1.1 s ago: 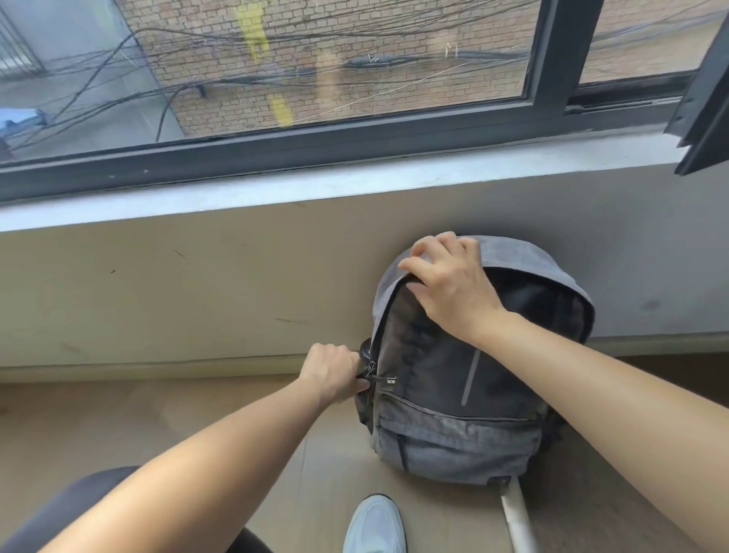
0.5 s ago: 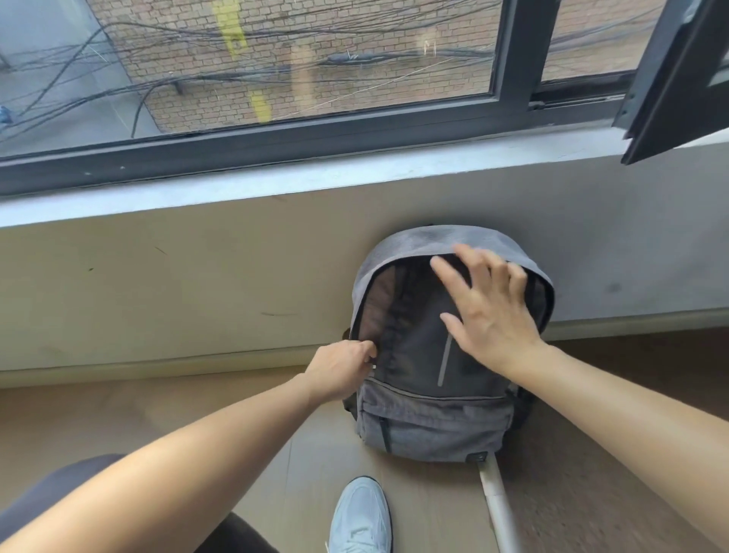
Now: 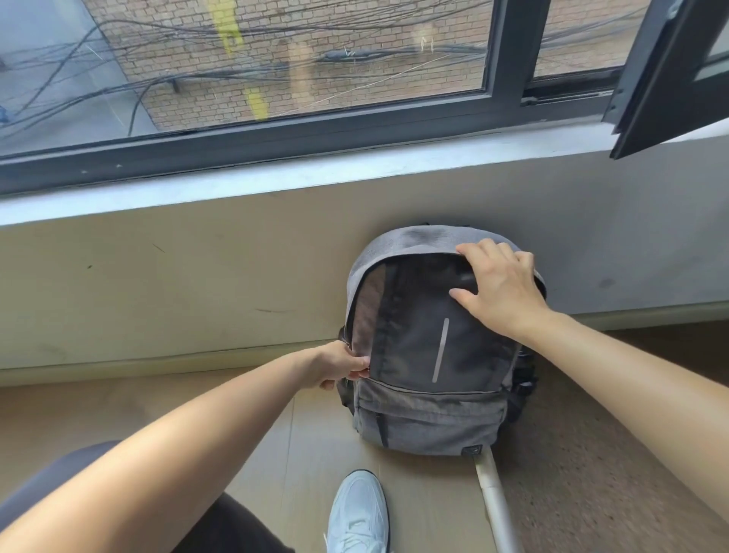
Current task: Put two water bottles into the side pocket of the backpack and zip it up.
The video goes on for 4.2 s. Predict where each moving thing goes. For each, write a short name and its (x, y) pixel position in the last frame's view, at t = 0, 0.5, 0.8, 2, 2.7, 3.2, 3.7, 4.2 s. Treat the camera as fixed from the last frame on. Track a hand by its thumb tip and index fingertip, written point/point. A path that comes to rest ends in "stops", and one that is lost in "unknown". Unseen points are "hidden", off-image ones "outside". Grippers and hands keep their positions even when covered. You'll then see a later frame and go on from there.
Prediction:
gray and black backpack: (440, 341) (438, 342) (439, 342) (437, 339) (435, 341) (442, 343) (448, 343) (454, 349)
left hand: (371, 358)/(363, 376) (368, 360)/(359, 366) (378, 323)/(366, 331) (490, 277)/(494, 249) (504, 273)/(493, 270) (517, 296)/(487, 280) (502, 248)/(482, 256) (508, 260)/(490, 270)
right hand: (451, 289)/(460, 249) (470, 282)/(470, 265) (484, 275)/(479, 270) (535, 345)/(530, 340) (499, 382)/(497, 397) (509, 352)/(523, 374) (539, 274)/(550, 306) (551, 262)/(567, 296)

